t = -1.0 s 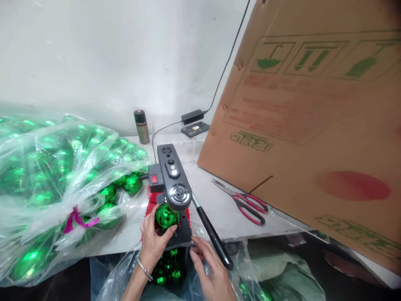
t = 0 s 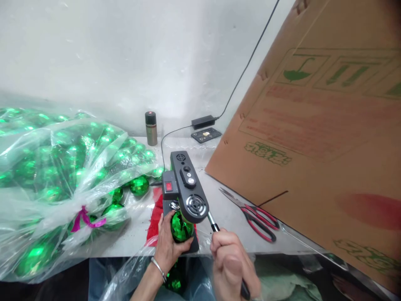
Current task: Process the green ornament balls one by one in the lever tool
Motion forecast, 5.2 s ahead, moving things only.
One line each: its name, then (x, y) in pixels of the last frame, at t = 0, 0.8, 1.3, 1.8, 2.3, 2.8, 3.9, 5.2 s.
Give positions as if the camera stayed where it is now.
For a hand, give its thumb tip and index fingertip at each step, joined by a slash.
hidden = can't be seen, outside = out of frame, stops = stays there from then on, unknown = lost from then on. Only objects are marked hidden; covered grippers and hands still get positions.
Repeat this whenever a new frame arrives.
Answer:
green faceted ornament ball: (140, 186) (140, 186) (140, 186) (140, 186) (140, 186) (140, 186) (167, 223) (183, 225)
left hand: (186, 236)/(173, 213) (188, 237)/(177, 213) (187, 236)/(176, 212) (188, 234)/(177, 211) (185, 244)/(173, 222) (170, 265)/(175, 251) (168, 222)/(163, 210) (188, 235)/(178, 209)
right hand: (228, 251)/(215, 270) (229, 249)/(214, 269) (232, 251)/(213, 268) (228, 251)/(211, 269) (236, 230)/(225, 263) (229, 238)/(219, 266) (227, 231)/(215, 259) (233, 232)/(224, 269)

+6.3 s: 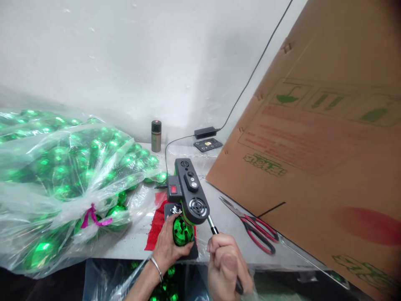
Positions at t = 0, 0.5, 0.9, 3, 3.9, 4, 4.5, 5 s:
green faceted ornament ball: (161, 179) (161, 179) (161, 179) hidden (181, 231) stops
right hand: (229, 249)/(213, 269) (229, 250)/(212, 269) (226, 250)/(207, 269) (228, 229)/(219, 261) (224, 241)/(215, 267) (225, 245)/(214, 270) (230, 250)/(211, 270) (229, 250)/(212, 270)

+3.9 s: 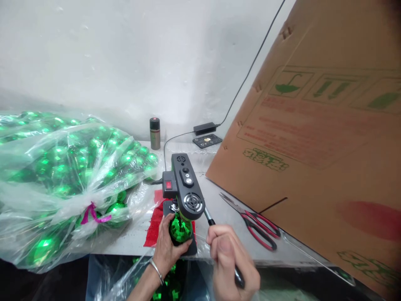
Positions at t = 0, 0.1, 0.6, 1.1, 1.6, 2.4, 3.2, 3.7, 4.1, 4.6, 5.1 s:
green faceted ornament ball: hidden hidden hidden hidden hidden hidden hidden (153, 217) (169, 222) (176, 227) (180, 227)
left hand: (185, 238)/(172, 216) (185, 238)/(172, 216) (185, 239)/(174, 217) (186, 239)/(174, 217) (186, 237)/(174, 215) (184, 237)/(172, 213) (161, 166)/(155, 164) (155, 215)/(148, 204) (175, 225)/(161, 212) (181, 236)/(167, 215) (184, 238)/(173, 214)
right hand: (219, 237)/(210, 263) (221, 241)/(210, 266) (225, 246)/(207, 266) (224, 246)/(208, 266) (223, 245)/(206, 264) (222, 230)/(207, 251) unknown

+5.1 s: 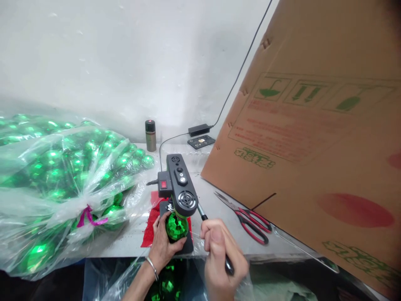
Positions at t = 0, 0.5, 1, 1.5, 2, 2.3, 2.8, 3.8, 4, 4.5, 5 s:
green faceted ornament ball: hidden hidden hidden hidden hidden hidden hidden hidden (138, 194) (155, 228) (161, 225)
left hand: (181, 237)/(170, 214) (181, 239)/(170, 216) (182, 238)/(169, 216) (182, 237)/(170, 215) (182, 235)/(171, 215) (182, 235)/(171, 214) (181, 234)/(170, 212) (143, 179)/(137, 171) (141, 193)/(135, 184) (151, 223)/(153, 219) (159, 219)/(159, 212)
right hand: (212, 230)/(204, 255) (212, 239)/(200, 256) (210, 241)/(200, 257) (213, 240)/(200, 256) (213, 240)/(201, 258) (213, 242)/(198, 261) (216, 223)/(206, 250) (207, 230)/(201, 254) (211, 225)/(204, 253) (212, 221)/(203, 249) (211, 219)/(201, 244)

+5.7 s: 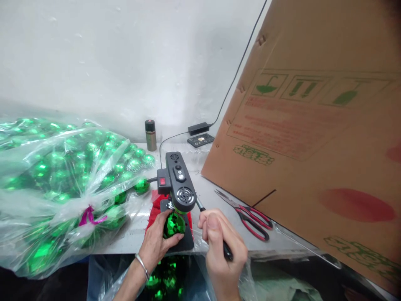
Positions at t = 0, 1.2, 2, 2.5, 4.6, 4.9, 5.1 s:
green faceted ornament ball: (142, 186) (142, 186) (142, 186) (142, 186) (142, 185) (135, 184) (126, 188)
left hand: (177, 232)/(173, 212) (184, 229)/(174, 211) (184, 230)/(174, 213) (184, 230)/(174, 212) (153, 184)/(147, 179) (142, 182)/(135, 178) (125, 187)/(123, 185)
right hand: (208, 217)/(198, 238) (212, 229)/(200, 252) (212, 234)/(200, 252) (211, 235)/(201, 252) (208, 225)/(202, 251) stops

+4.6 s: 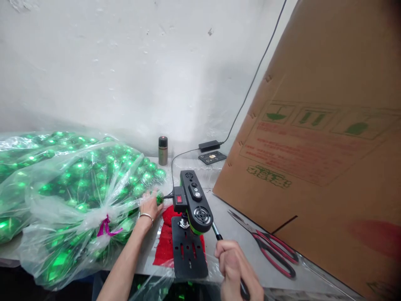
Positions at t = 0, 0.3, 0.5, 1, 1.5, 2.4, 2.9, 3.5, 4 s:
green faceted ornament ball: (157, 199) (152, 198) (144, 201) (165, 230) (185, 239) (191, 242) stops
left hand: (164, 199)/(159, 193) (154, 195)/(148, 191) (139, 199)/(136, 197) (152, 230)/(160, 229) (187, 248)/(172, 226) (194, 256)/(181, 229) (195, 259)/(186, 230) stops
right hand: (227, 248)/(221, 278) (227, 249)/(222, 278) (228, 249)/(222, 279) (229, 241)/(225, 271) (229, 244)/(224, 271) (230, 237)/(221, 263) (230, 251)/(221, 278) (231, 259)/(220, 281) (231, 259)/(219, 280)

